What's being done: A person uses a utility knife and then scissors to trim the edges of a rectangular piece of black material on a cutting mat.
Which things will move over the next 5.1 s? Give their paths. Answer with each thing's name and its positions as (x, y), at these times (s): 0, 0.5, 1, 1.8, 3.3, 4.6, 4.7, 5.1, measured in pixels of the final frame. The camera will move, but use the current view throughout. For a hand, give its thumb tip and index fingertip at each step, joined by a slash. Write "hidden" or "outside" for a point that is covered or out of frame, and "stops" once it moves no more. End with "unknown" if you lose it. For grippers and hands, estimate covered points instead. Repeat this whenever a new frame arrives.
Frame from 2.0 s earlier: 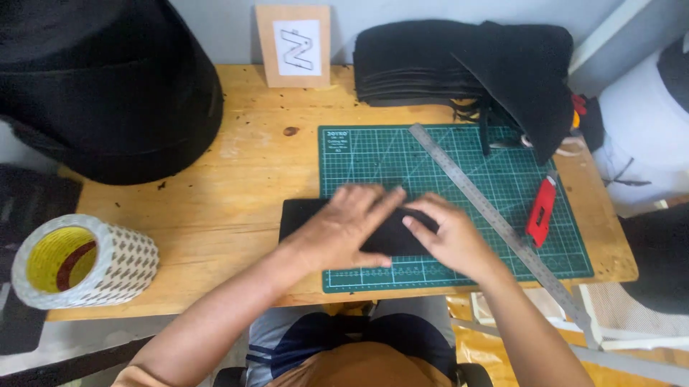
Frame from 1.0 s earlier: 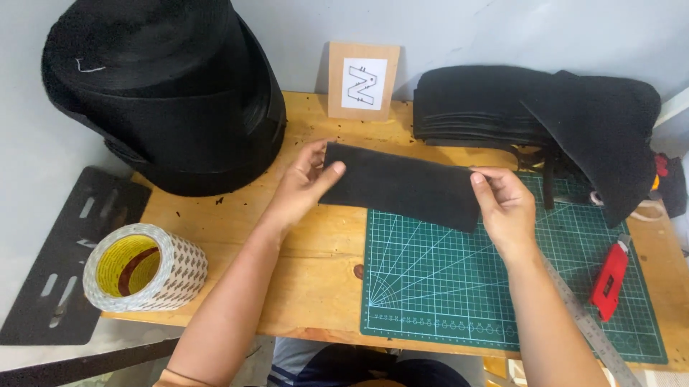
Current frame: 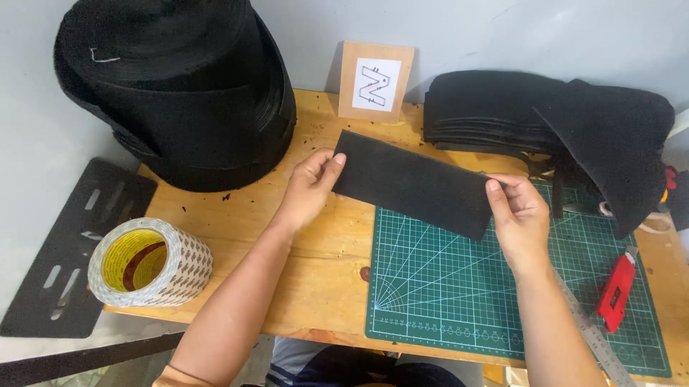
black rectangular fabric piece: (412, 184) (410, 182) (405, 179) (397, 179) (379, 224) (376, 239) (375, 241) (376, 263)
pale pink-handled scissors: (609, 211) (609, 211) (609, 211) (609, 211) (623, 232) (461, 159) (468, 167) (460, 196)
left hand: (336, 157)/(344, 162) (341, 164)/(347, 152) (333, 158)/(338, 153) (288, 143)/(322, 140) (364, 167)/(366, 156) (391, 167)/(394, 147) (393, 174)/(398, 160) (414, 196)/(422, 184)
right hand: (493, 183)/(489, 172) (487, 190)/(489, 179) (489, 189)/(490, 181) (487, 196)/(487, 187) (679, 248)/(664, 245) (471, 194)/(456, 162) (455, 199)/(452, 166) (426, 205)/(428, 195)

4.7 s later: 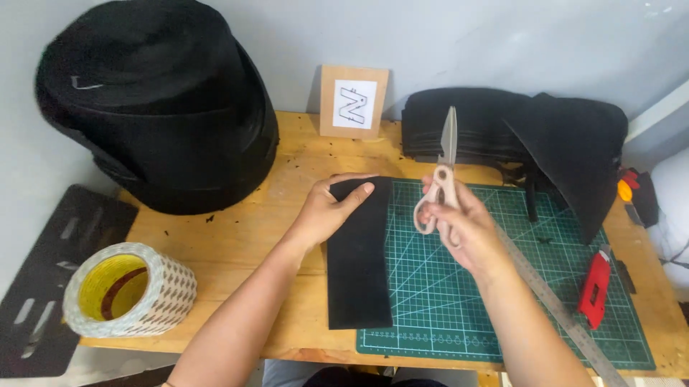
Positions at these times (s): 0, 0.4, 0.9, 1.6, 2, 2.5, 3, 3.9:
black rectangular fabric piece: (358, 255) (361, 277) (353, 282) (354, 255) (356, 252) (360, 252) (360, 252) (355, 256)
pale pink-handled scissors: (444, 178) (439, 207) (432, 215) (413, 205) (406, 207) (394, 208) stops
left hand: (372, 187)/(376, 174) (393, 208)/(401, 196) (395, 213)/(398, 203) (370, 183)/(366, 178) (370, 183)/(367, 178) (373, 185)/(369, 180) (375, 188)/(370, 182) (381, 199)/(380, 188)
right hand: (434, 209)/(428, 178) (407, 216)/(407, 207) (403, 220)/(401, 215) (416, 240)/(403, 205) (415, 239)/(397, 210) (403, 245)/(391, 204) (402, 242)/(398, 194) (403, 249)/(398, 196)

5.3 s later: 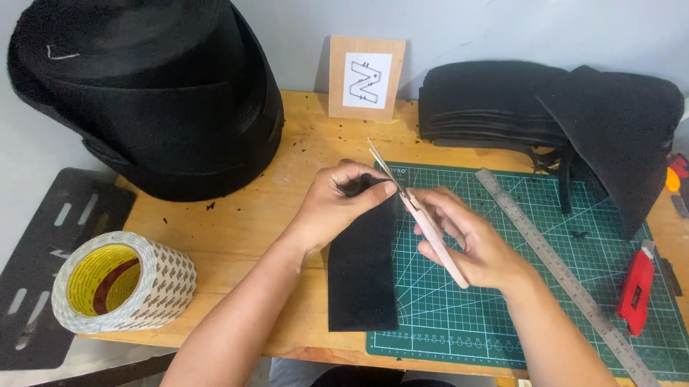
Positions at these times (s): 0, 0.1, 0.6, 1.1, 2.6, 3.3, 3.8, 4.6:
black rectangular fabric piece: (363, 255) (361, 255) (363, 255) (363, 271) (308, 230) (306, 230) (305, 217) (310, 208)
pale pink-handled scissors: (412, 204) (412, 204) (431, 182) (458, 171) (414, 197) (418, 195) (425, 202) (424, 205)
left hand: (396, 189)/(394, 179) (398, 189)/(396, 181) (395, 185)/(393, 173) (391, 202)/(385, 184) (382, 186)/(384, 175) (380, 179)/(387, 175) (391, 188)/(390, 179) (392, 202)/(397, 188)
right hand: (417, 245)/(408, 196) (417, 245)/(409, 196) (423, 224)/(418, 188) (430, 211)/(449, 178) (400, 235)/(407, 208) (401, 231)/(409, 205) (420, 240)/(416, 202) (421, 237)/(424, 191)

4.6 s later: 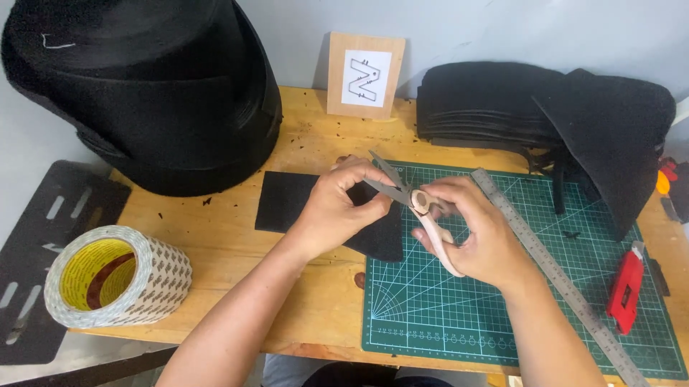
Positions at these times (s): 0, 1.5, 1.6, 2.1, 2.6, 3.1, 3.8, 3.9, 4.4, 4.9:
black rectangular fabric piece: (308, 205) (305, 204) (306, 203) (308, 203) (309, 203) (312, 208) (416, 187) (414, 193) (370, 205) (385, 248)
pale pink-handled scissors: (421, 203) (414, 205) (414, 206) (414, 207) (416, 206) (427, 192) (529, 153) (513, 154) (430, 200) (442, 181)
left hand: (389, 200)/(395, 186) (392, 201)/(396, 193) (389, 202)/(395, 195) (391, 201)/(397, 196) (393, 199)/(396, 195) (399, 204)/(403, 193) (319, 180)/(325, 172) (320, 163)/(319, 156) (344, 184)/(316, 156) (371, 178)/(378, 164)
right hand: (418, 235)/(421, 189) (412, 236)/(414, 193) (410, 236)/(413, 195) (409, 237)/(413, 197) (416, 234)/(418, 200) (408, 228)/(415, 192) (486, 181)/(524, 154) (476, 186)/(509, 157) (422, 237)/(426, 201) (423, 215)/(438, 184)

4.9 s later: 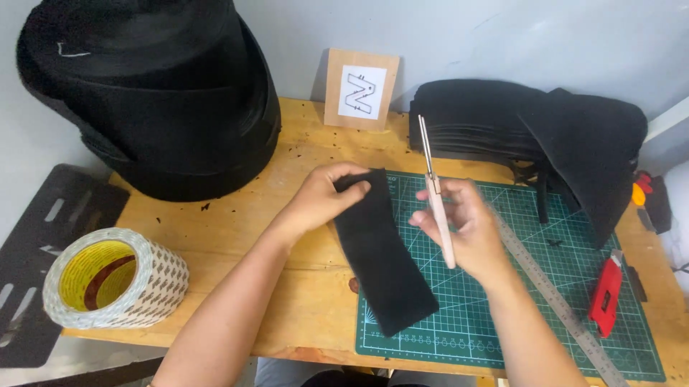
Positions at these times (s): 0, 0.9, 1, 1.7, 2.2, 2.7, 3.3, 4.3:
black rectangular fabric piece: (379, 253) (381, 251) (377, 251) (370, 249) (370, 248) (371, 252) (373, 255) (413, 256)
pale pink-handled scissors: (434, 189) (422, 197) (422, 201) (412, 206) (411, 206) (410, 206) (411, 208) (461, 177)
left hand: (366, 185)/(373, 172) (394, 186)/(395, 179) (390, 183)/(393, 178) (390, 193)/(397, 183) (393, 191)/(396, 190) (394, 192)/(396, 195) (395, 196)/(400, 194) (385, 195)/(380, 179)
right hand: (415, 222)/(430, 192) (412, 230)/(421, 194) (411, 238)/(416, 199) (408, 233)/(414, 193) (409, 231)/(414, 195) (405, 234)/(409, 196) (407, 236)/(410, 202) (427, 199)/(456, 178)

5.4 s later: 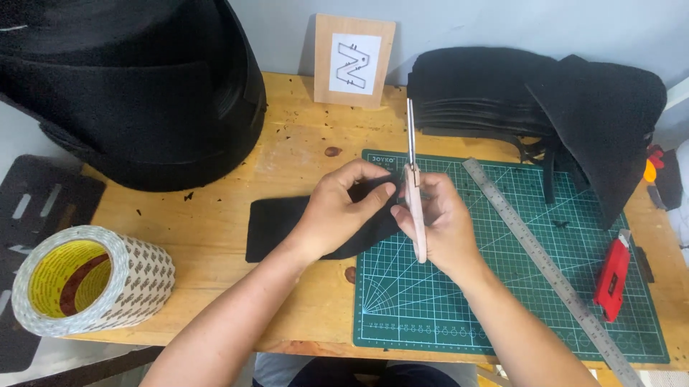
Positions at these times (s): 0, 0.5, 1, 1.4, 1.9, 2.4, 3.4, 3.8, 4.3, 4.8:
black rectangular fabric piece: (303, 224) (334, 231) (318, 220) (320, 219) (321, 219) (321, 219) (345, 219) (351, 219) (377, 238) (349, 208)
pale pink-handled scissors: (412, 181) (414, 191) (412, 191) (411, 192) (410, 194) (409, 195) (420, 189) (454, 161) (465, 166) (420, 180)
left hand: (388, 187)/(392, 175) (372, 165)/(379, 159) (379, 177)/(390, 167) (384, 180)/(395, 171) (384, 181)/(394, 174) (386, 183)/(394, 178) (357, 146)/(355, 139) (342, 141)/(343, 138) (392, 180)/(381, 156) (344, 133)/(343, 133)
right hand: (396, 214)/(410, 184) (401, 222)/(412, 182) (408, 218)/(417, 178) (408, 220)/(414, 179) (407, 221)/(409, 185) (401, 224)/(407, 187) (413, 215)/(431, 196) (428, 189)/(443, 169) (435, 196)/(457, 172) (410, 208)/(428, 186)

